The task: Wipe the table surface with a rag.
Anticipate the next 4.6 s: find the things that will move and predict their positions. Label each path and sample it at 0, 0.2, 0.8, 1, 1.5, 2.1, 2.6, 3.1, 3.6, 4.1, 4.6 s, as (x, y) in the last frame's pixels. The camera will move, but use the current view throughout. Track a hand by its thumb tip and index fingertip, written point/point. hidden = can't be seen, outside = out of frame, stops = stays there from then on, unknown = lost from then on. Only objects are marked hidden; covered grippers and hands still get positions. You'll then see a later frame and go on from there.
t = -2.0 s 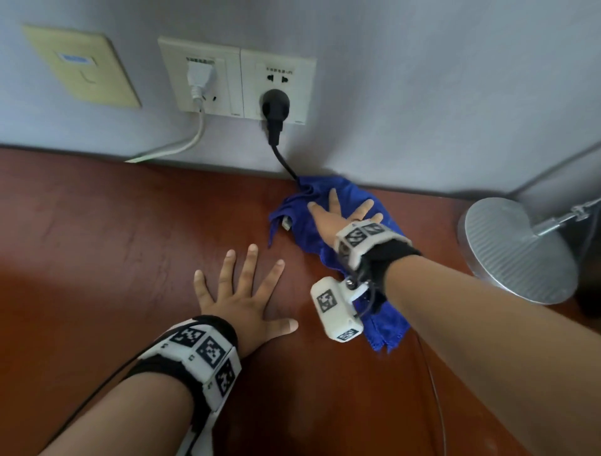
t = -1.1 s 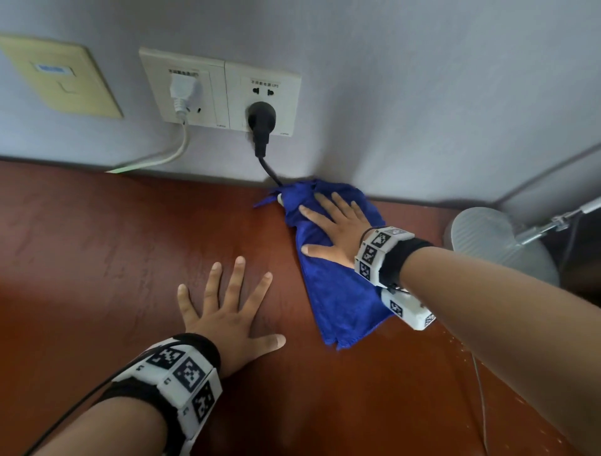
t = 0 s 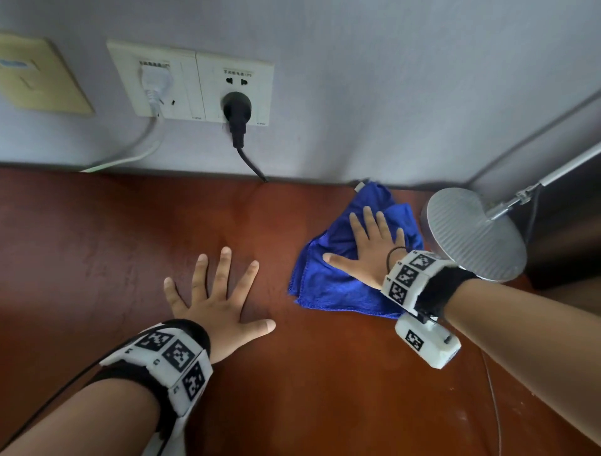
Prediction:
blue cloth rag: (349, 259) (347, 254) (341, 284) (342, 306) (360, 410) outside outside outside outside outside outside
left hand: (277, 321)/(255, 262) (277, 321)/(256, 263) (277, 321)/(256, 263) (279, 322)/(255, 263) outside/(256, 408) outside outside/(258, 454) outside/(259, 453) outside outside/(260, 453) outside/(260, 451)
right hand: (324, 254)/(354, 212) (315, 244)/(350, 199) (306, 270)/(367, 235) (301, 295)/(366, 255) (301, 427)/(368, 340) outside outside outside outside outside outside

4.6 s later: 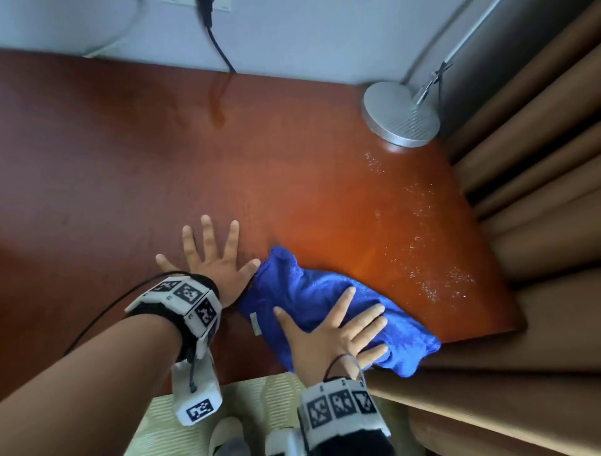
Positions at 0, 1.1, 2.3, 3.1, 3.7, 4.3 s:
blue cloth rag: (331, 308) (371, 231) (362, 177) (325, 138) (333, 144) (375, 169)
left hand: (260, 256)/(235, 222) (303, 187)/(282, 168) (315, 188)/(283, 163) (317, 178)/(289, 158) (309, 205)/(283, 165) (311, 206)/(284, 164)
right hand: (276, 304)/(357, 286) (306, 205)/(375, 200) (338, 183)/(314, 150) (303, 110)/(318, 85) (314, 140)/(333, 112) (363, 168)/(365, 139)

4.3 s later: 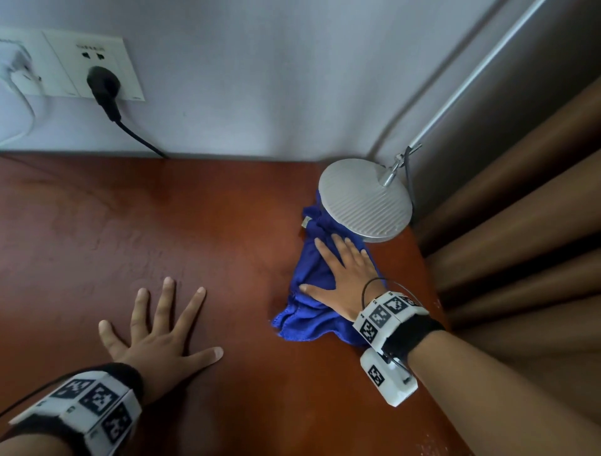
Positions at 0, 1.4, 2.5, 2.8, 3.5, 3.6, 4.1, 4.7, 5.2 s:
blue cloth rag: (324, 282) (369, 280) (382, 331) (386, 359) (382, 399) (377, 399) (385, 438) outside outside
left hand: (229, 350)/(200, 288) (229, 352)/(203, 289) (227, 348)/(204, 288) (274, 407)/(250, 341) outside/(284, 410) stops
right hand: (304, 289)/(317, 237) (366, 245)/(419, 230) (343, 343)/(385, 282) (340, 382)/(377, 305) (340, 426)/(368, 338) (340, 406)/(370, 335) outside/(348, 386) outside/(366, 412) outside

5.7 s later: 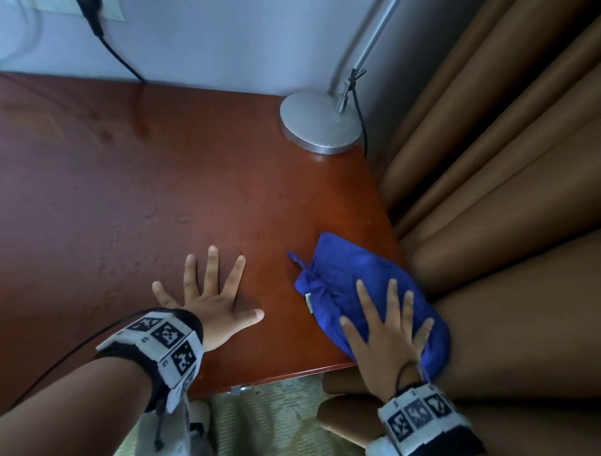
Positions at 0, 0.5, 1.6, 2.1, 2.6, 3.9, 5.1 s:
blue cloth rag: (368, 296) (358, 276) (349, 172) (352, 179) (383, 261) (330, 269) (247, 325)
left hand: (266, 309)/(242, 258) (285, 264)/(267, 209) (293, 267)/(274, 216) (294, 266)/(274, 216) (294, 264)/(274, 214) (249, 275)/(257, 234) (182, 338)/(176, 270)
right hand: (342, 313)/(358, 283) (340, 293)/(355, 254) (342, 166)/(360, 153) (345, 192)/(374, 177) (395, 281)/(420, 270) (375, 276)/(374, 261) (273, 380)/(248, 356)

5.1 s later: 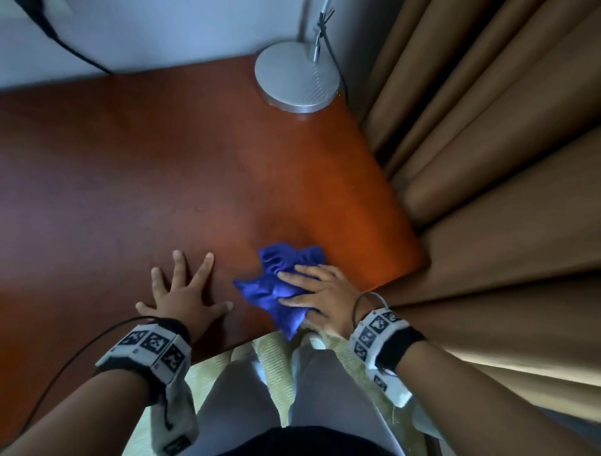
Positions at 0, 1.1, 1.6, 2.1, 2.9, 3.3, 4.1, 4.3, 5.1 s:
blue cloth rag: (280, 282) (408, 259) (332, 197) (324, 170) (344, 110) (340, 116) (329, 188) (214, 206) outside
left hand: (234, 302)/(211, 253) (205, 275)/(195, 263) (226, 231)/(219, 201) (274, 199)/(261, 159) (294, 202)/(277, 164) (294, 203)/(277, 165) (167, 204)/(158, 155) (62, 215)/(58, 142) unknown
right hand: (310, 316)/(287, 304) (409, 266)/(414, 256) (338, 203)/(325, 187) (329, 181)/(324, 145) (347, 107)/(345, 94) (345, 130)/(339, 105) (331, 178)/(329, 159) (228, 199)/(203, 177) outside

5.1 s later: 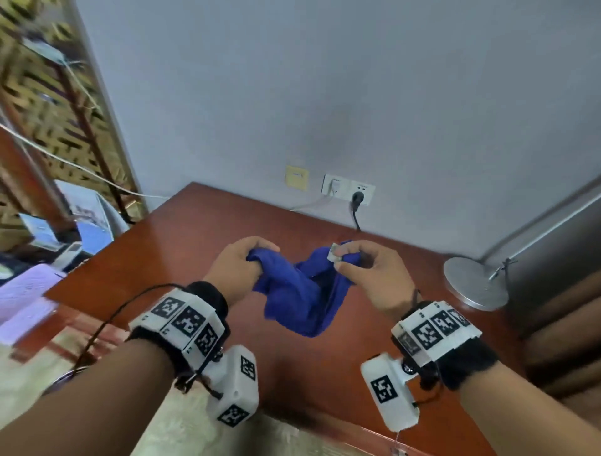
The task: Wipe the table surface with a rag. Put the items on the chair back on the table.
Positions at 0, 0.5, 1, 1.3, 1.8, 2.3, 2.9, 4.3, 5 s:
blue cloth rag: (302, 290) (224, 327) (102, 344) (37, 384) outside outside (23, 293) (51, 323) (51, 323)
left hand: (256, 267)/(278, 257) (112, 380)/(143, 361) (15, 364)/outside outside outside outside outside outside (58, 198)/(70, 199)
right hand: (333, 265)/(332, 256) (245, 252)/(229, 222) (11, 322)/outside outside outside outside outside (3, 247)/(17, 244) (95, 219)/(115, 219)

